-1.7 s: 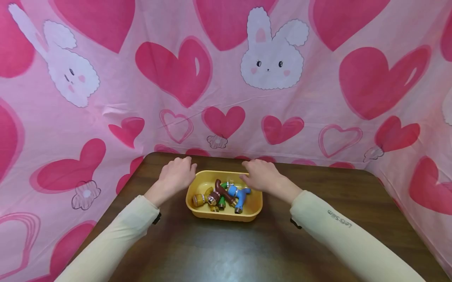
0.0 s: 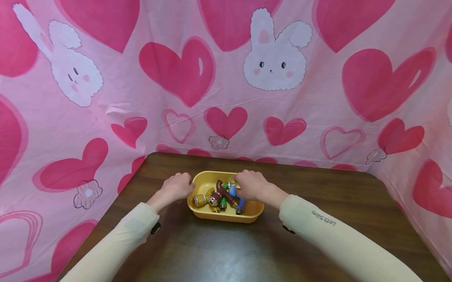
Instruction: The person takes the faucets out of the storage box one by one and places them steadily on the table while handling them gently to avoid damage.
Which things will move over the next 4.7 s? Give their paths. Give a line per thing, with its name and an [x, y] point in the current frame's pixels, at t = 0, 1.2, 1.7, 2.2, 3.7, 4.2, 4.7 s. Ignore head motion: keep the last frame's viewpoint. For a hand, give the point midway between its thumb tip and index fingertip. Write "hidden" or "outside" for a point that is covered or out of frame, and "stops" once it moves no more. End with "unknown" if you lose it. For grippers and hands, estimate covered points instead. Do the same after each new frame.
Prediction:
right hand: [237, 192] [231, 197] [229, 197] [231, 200] stops

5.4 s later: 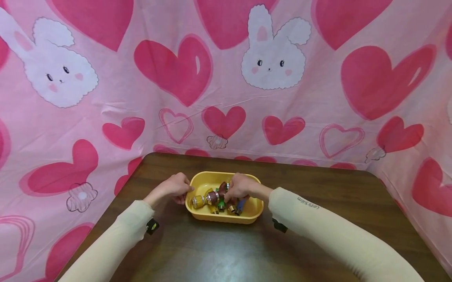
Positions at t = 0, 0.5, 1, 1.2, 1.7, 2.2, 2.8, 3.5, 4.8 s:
brown faucet: [221, 193] [222, 194] [223, 193] [225, 193] [228, 191] [233, 189] [241, 188] [247, 187] [261, 186]
right hand: [229, 203] [230, 204] [232, 204] [234, 203] [237, 202] [241, 200] [250, 199] [257, 197] [269, 196]

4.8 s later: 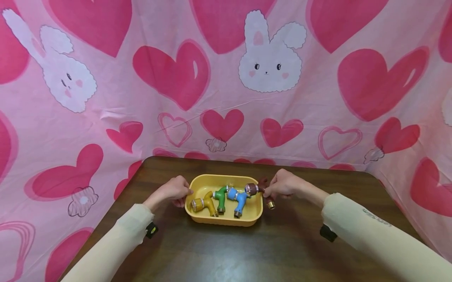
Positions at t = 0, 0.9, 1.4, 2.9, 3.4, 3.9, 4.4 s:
brown faucet: [261, 189] [271, 187] [276, 188] [285, 194] [287, 195] [290, 195] [291, 197]
right hand: [269, 199] [281, 199] [285, 200] [294, 206] [297, 207] [300, 207] [301, 209]

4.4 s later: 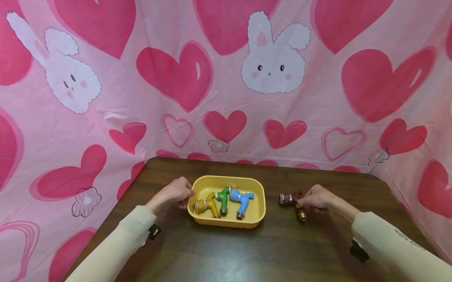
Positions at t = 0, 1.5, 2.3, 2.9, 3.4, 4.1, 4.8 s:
brown faucet: [294, 199] [294, 201] [294, 201] [294, 202] [295, 201] [301, 199] [305, 196]
right hand: [304, 211] [304, 214] [303, 214] [302, 214] [302, 215] [309, 211] [314, 208]

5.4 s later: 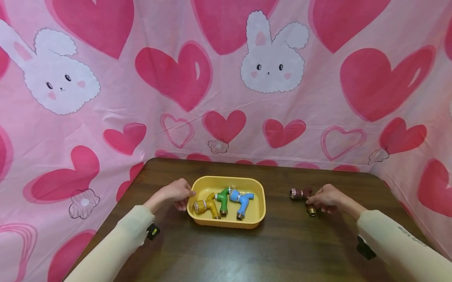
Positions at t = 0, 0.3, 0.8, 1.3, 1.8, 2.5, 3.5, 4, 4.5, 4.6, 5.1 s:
right hand: [313, 207] [313, 206] [314, 206] [315, 206] [314, 206] [314, 205] [310, 199] [305, 198] [302, 197] [301, 197] [297, 197]

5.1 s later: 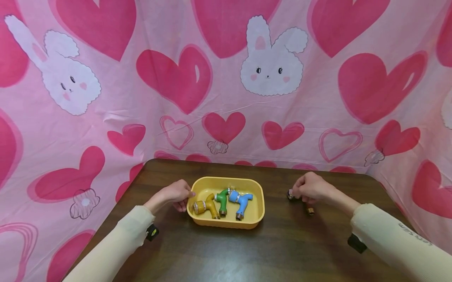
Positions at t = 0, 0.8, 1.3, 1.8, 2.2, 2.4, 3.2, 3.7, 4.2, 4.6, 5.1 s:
right hand: [295, 197] [287, 196] [281, 196] [276, 196] [270, 196] [267, 196] [259, 194] [255, 195] [251, 194] [250, 196] [246, 198]

